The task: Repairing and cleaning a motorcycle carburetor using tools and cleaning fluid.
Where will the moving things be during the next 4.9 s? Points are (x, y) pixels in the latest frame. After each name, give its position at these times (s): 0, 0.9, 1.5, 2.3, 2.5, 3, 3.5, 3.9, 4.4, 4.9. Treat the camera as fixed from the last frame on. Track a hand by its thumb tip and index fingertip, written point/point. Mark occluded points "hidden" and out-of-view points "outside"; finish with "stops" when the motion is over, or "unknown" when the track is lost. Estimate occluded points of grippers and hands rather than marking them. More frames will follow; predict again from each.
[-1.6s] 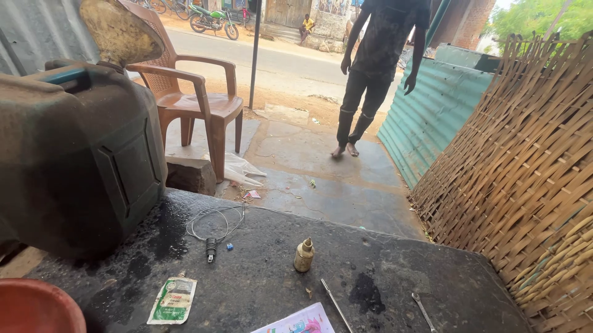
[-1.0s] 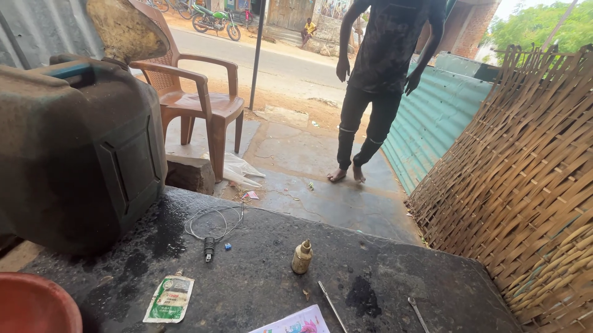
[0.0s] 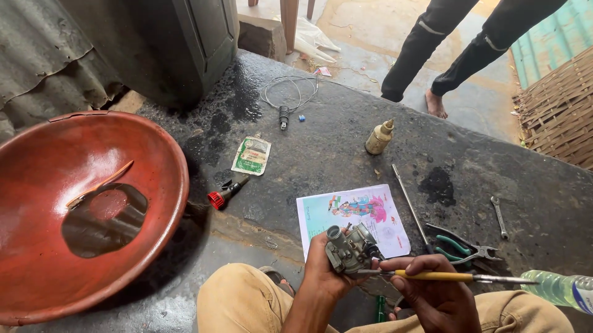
yellow-handled screwdriver: (435, 276) (413, 294) (399, 299) (416, 248) (407, 270) (424, 254) (421, 255) (415, 269) (399, 264) (402, 301)
left hand: (336, 229)/(358, 228) (330, 230)/(345, 229) (326, 232)/(339, 230) (327, 228)/(334, 228) (326, 228)/(333, 228) (327, 227)/(334, 226) (329, 231)/(335, 230) (330, 231)/(339, 231) stops
right hand: (403, 281)/(409, 269) (377, 274)/(373, 266) (369, 272)/(366, 265) (382, 251)/(382, 247) (376, 262)/(375, 254) (389, 250)/(387, 247) (387, 257)/(385, 250) (382, 265)/(378, 254) (374, 256)/(370, 252) (373, 278)/(369, 268)

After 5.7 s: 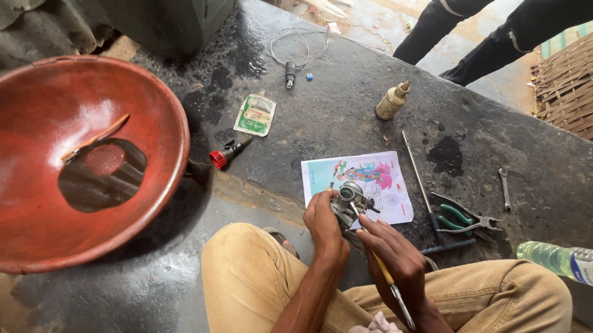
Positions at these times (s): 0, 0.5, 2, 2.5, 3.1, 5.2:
grey metal carburetor: (350, 203) (349, 205) (354, 215) (356, 217) (360, 222) (380, 230)
yellow-handled screwdriver: (385, 270) (389, 259) (448, 248) (444, 242) (395, 229) (433, 202)
small metal screw: (331, 185) (330, 186) (347, 192) (358, 195) (356, 198) hidden
left hand: (325, 192)/(336, 195) (325, 191)/(336, 195) (337, 195)/(348, 194) (344, 198)/(357, 199) (347, 201)/(355, 204) (356, 216)/(368, 219)
right hand: (364, 240)/(360, 229) (364, 234)/(363, 225) (400, 243)/(401, 230) (395, 235)/(400, 222) (377, 234)/(379, 227) (408, 208)/(408, 205)

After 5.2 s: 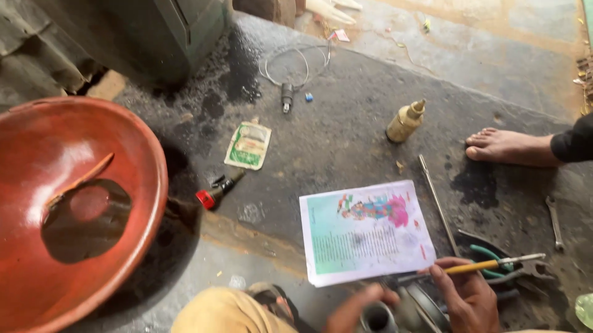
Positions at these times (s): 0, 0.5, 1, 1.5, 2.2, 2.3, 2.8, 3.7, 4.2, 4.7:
grey metal carburetor: (400, 316) (387, 313) (371, 293) (373, 291) (370, 290) (370, 288) (369, 293) stops
yellow-handled screwdriver: (471, 267) (468, 274) outside outside outside outside outside (441, 331) (445, 305) (427, 276)
small metal screw: hidden (373, 267) (365, 257) (368, 258) (363, 256) (363, 255) (366, 258) stops
left hand: (369, 297)/(385, 295) (359, 274)/(380, 279) (349, 265)/(363, 265) (350, 265)/(367, 264) (350, 265)/(365, 263) (350, 265)/(366, 262) (352, 264)/(368, 264) (359, 266)/(374, 267) (357, 265)/(369, 264) (353, 262)/(368, 264)
right hand: (438, 272)/(438, 267) (435, 276)/(435, 268) (453, 318)/(455, 301) outside outside outside (395, 324)/(398, 313) (406, 312)/(400, 298) (421, 308)/(410, 302) (425, 291)/(432, 295)

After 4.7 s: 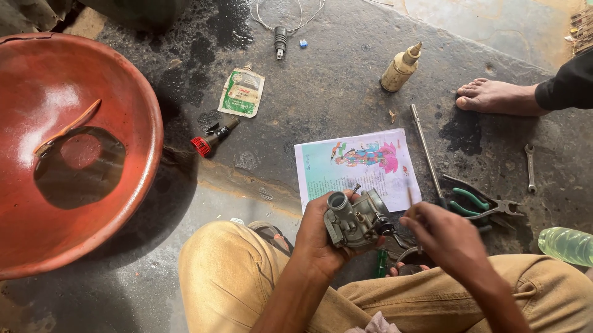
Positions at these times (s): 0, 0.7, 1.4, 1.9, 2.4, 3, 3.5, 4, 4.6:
grey metal carburetor: (358, 220) (365, 222) (366, 229) (368, 236) (369, 243) (369, 243) (375, 243) (372, 236) (370, 236)
yellow-handled screwdriver: (410, 202) (386, 215) (362, 228) stops
small metal screw: (356, 189) (362, 187) (367, 195) (370, 201) (377, 209) (378, 209) (384, 209) (382, 204) (381, 202)
left hand: (342, 193)/(357, 195) (351, 192)/(365, 197) (372, 239)/(380, 226) (357, 201)/(367, 212) (363, 206)/(371, 220) (365, 206)/(372, 221) (372, 206)/(379, 221) (371, 202)/(377, 215) (369, 199)/(375, 213)
right hand: (407, 221)/(413, 225) (399, 219)/(396, 205) (394, 233)/(395, 218) (415, 255)/(406, 232) (397, 211)/(381, 200) (483, 235)/(473, 192) unknown

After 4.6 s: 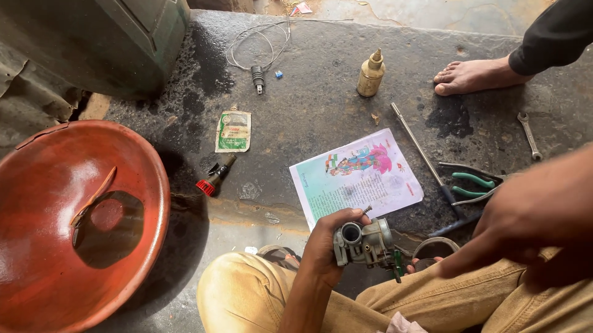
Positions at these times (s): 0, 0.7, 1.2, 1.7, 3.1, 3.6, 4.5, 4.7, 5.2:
grey metal carburetor: (363, 244) (362, 243) (363, 243) (325, 241) (335, 210) (337, 203) (336, 213) (337, 221) (332, 214)
small metal screw: (367, 210) (365, 210) (366, 210) (329, 204) (336, 177) (337, 174) (338, 181) (341, 185) (364, 182)
left hand: (355, 209)/(365, 221) (354, 209)/(364, 220) (354, 210)/(364, 220) (316, 205)/(326, 216) (326, 179)/(336, 189) (326, 173)/(336, 183) (327, 184)/(337, 196) (327, 189)/(337, 202) (315, 178)/(332, 198)
right hand: (502, 281)/(421, 272) (487, 277)/(409, 273) (502, 286)/(419, 274) unknown

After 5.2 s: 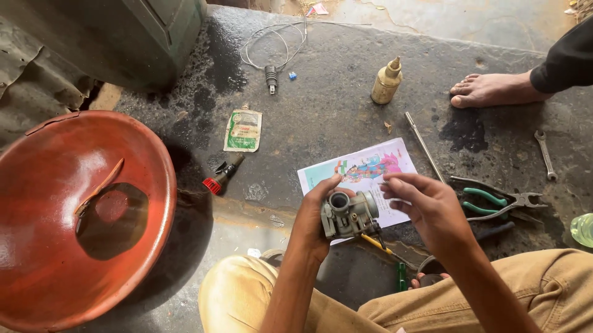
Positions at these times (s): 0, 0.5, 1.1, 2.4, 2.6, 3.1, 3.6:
grey metal carburetor: (349, 214) (342, 204) stops
small metal screw: (383, 183) (386, 203) (386, 206) hidden hidden hidden hidden
left hand: (334, 176)/(350, 197) (328, 172)/(342, 186) (322, 166)/(342, 178) (324, 169)/(343, 177) stops
right hand: (395, 186)/(384, 181) (399, 207)/(388, 198) (395, 211)/(391, 202) (349, 218)/(349, 204) stops

